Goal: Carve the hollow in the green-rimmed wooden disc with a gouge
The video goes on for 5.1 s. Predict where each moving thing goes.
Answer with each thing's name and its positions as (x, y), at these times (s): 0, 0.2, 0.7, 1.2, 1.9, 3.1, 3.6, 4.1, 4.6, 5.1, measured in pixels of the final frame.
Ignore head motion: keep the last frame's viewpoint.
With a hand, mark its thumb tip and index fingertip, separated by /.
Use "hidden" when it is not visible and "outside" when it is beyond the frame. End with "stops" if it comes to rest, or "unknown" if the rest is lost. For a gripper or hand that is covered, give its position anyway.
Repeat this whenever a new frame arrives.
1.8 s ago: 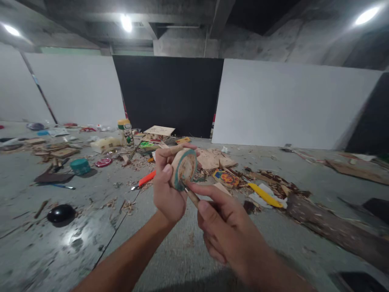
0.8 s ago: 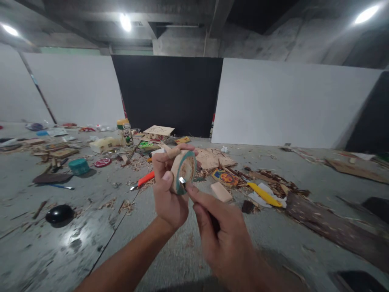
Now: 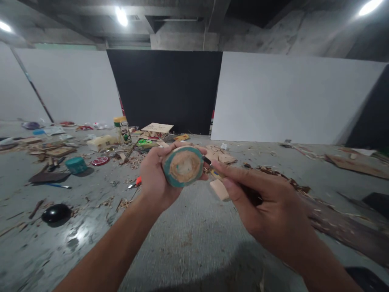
green-rimmed wooden disc: (184, 166) (183, 164) (181, 164) (180, 166) (184, 168) (187, 168) (187, 169) (188, 171) (181, 164) (195, 167)
wooden-handled gouge: (218, 174) (210, 168) (201, 165) (205, 179) (207, 179) (207, 165) (208, 167) (207, 167) (208, 174) (213, 174)
left hand: (173, 148)/(186, 148) (170, 146)/(184, 144) (173, 143)/(187, 143) (169, 148)/(183, 149) (175, 155)/(183, 153) (174, 152)/(184, 151) (179, 152)/(184, 152) (181, 153)/(182, 153) (168, 142)/(182, 141) (184, 148)/(199, 135)
right hand: (226, 182)/(208, 167) (221, 183)/(203, 165) (213, 183)/(197, 164) (209, 182)/(193, 170) (209, 181)/(195, 170) (214, 178)/(201, 164) (216, 179)/(201, 165) (214, 181)/(199, 166) (210, 182)/(197, 163) (213, 181)/(202, 158)

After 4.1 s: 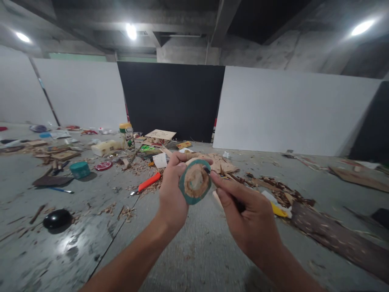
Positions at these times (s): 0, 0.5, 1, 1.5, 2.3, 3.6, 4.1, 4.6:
green-rimmed wooden disc: (195, 181) (189, 174) (202, 177) (198, 178) (184, 170) (186, 174) (183, 172) (186, 176)
wooden-handled gouge: (213, 177) (214, 184) (219, 184) (216, 183) (209, 180) (208, 178) (205, 180) (210, 188)
left hand: (189, 163)/(190, 163) (177, 152)/(190, 152) (192, 158)/(206, 146) (195, 150)/(214, 156) (169, 152)/(191, 146) (169, 157)/(190, 151) (165, 157)/(186, 149) (171, 162)/(189, 155)
right hand: (220, 191)/(205, 176) (216, 192)/(204, 173) (219, 191)/(208, 168) (217, 189)/(207, 170) (218, 195)/(203, 176) (214, 192)/(201, 178) (214, 195)/(200, 174) (212, 195)/(197, 180)

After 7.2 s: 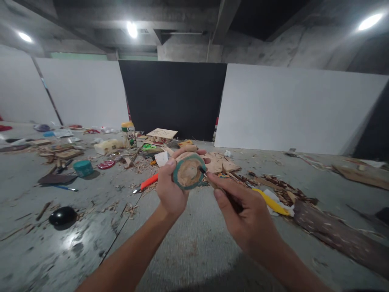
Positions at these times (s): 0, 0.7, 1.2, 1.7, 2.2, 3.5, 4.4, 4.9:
green-rimmed wooden disc: (189, 170) (189, 169) (185, 168) (184, 162) (185, 171) (191, 171) (193, 175) (194, 179)
wooden-handled gouge: (213, 183) (209, 178) (206, 186) (208, 185) (199, 195) (209, 177) (213, 183) (213, 188)
left hand: (177, 157)/(195, 146) (184, 154)/(197, 150) (177, 151)/(191, 150) (169, 150)/(182, 141) (183, 159)/(198, 157) (181, 156)/(196, 150) (189, 157)/(207, 151) (192, 160)/(210, 160)
right hand: (217, 191)/(204, 176) (215, 187)/(201, 176) (212, 193)/(197, 180) (211, 192)/(198, 178) (207, 197)/(191, 185) (218, 187)/(204, 173) (211, 186)/(216, 207) (212, 186)/(224, 216)

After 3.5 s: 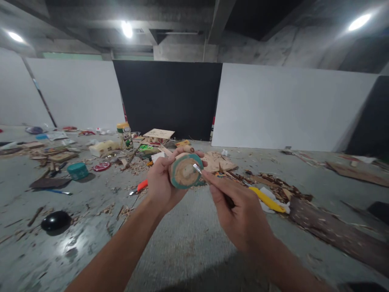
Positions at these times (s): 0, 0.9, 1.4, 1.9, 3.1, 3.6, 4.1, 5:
green-rimmed wooden disc: (186, 171) (188, 175) (189, 179) (190, 182) (188, 189) (188, 189) (189, 185) (211, 176)
wooden-handled gouge: (205, 177) (208, 182) (209, 188) (208, 186) (207, 190) (207, 190) (212, 187) (239, 184)
left hand: (176, 156)/(191, 150) (183, 157)/(202, 151) (186, 160)/(205, 160) (191, 162)/(203, 170) (173, 166)/(180, 154) (190, 180)/(200, 180) (186, 165)/(195, 165) (208, 170)/(218, 169)
right hand: (214, 187)/(200, 173) (206, 186)/(212, 207) (207, 186)/(220, 215) (206, 189)/(217, 212) (205, 195)/(209, 208) (203, 194)/(211, 208) (205, 193)/(216, 204) (213, 184)/(213, 192)

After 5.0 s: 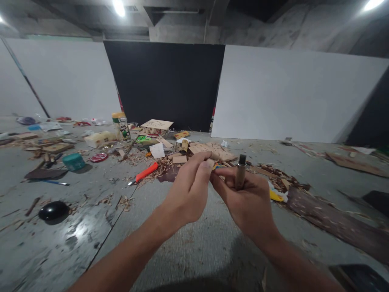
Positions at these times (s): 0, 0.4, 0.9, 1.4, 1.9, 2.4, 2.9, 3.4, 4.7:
green-rimmed wooden disc: (210, 165) (192, 166) (189, 164) (187, 163) (188, 164) (188, 166) (179, 161) (180, 159) (183, 166)
wooden-handled gouge: (240, 174) (231, 175) (222, 171) (224, 171) (209, 173) (209, 174) (204, 178) (198, 181) (202, 185)
left hand: (207, 160)/(218, 158) (189, 149)/(201, 152) (182, 145)/(202, 145) (183, 142)/(203, 142) (183, 145)/(203, 143) (189, 152)/(203, 158) (175, 143)/(192, 143) (172, 142)/(192, 142) (172, 153)/(200, 152)
right hand: (212, 174)/(212, 182) (206, 181)/(207, 191) (210, 174)/(221, 189) (216, 184)/(214, 190) (204, 177)/(213, 191) (211, 175)/(219, 192) (205, 177)/(211, 194) (202, 181)/(207, 198) (199, 182)/(203, 206)

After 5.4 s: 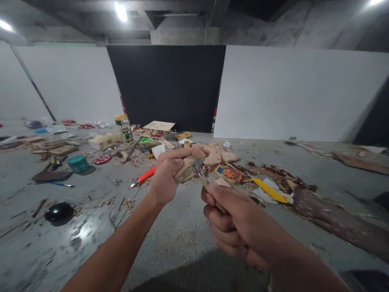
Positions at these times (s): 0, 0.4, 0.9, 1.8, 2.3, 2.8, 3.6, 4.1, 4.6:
green-rimmed wooden disc: (189, 169) (189, 168) (188, 167) (192, 167) (192, 170) (192, 169) (194, 172) (194, 173) (194, 176)
wooden-handled gouge: (207, 186) (212, 181) (208, 175) (217, 172) (212, 173) (209, 173) (210, 177) stops
left hand: (185, 161)/(204, 159) (176, 148)/(198, 144) (179, 148)/(204, 137) (191, 147)/(211, 150) (191, 150)/(206, 155) (193, 153)/(204, 157) unknown
right hand: (202, 181)/(206, 204) (212, 176)/(222, 204) (207, 181)/(210, 197) (214, 177)/(220, 192) (210, 179)/(219, 199) (208, 178)/(221, 202) (209, 175)/(218, 203) (210, 174)/(221, 201) (210, 179)/(222, 207)

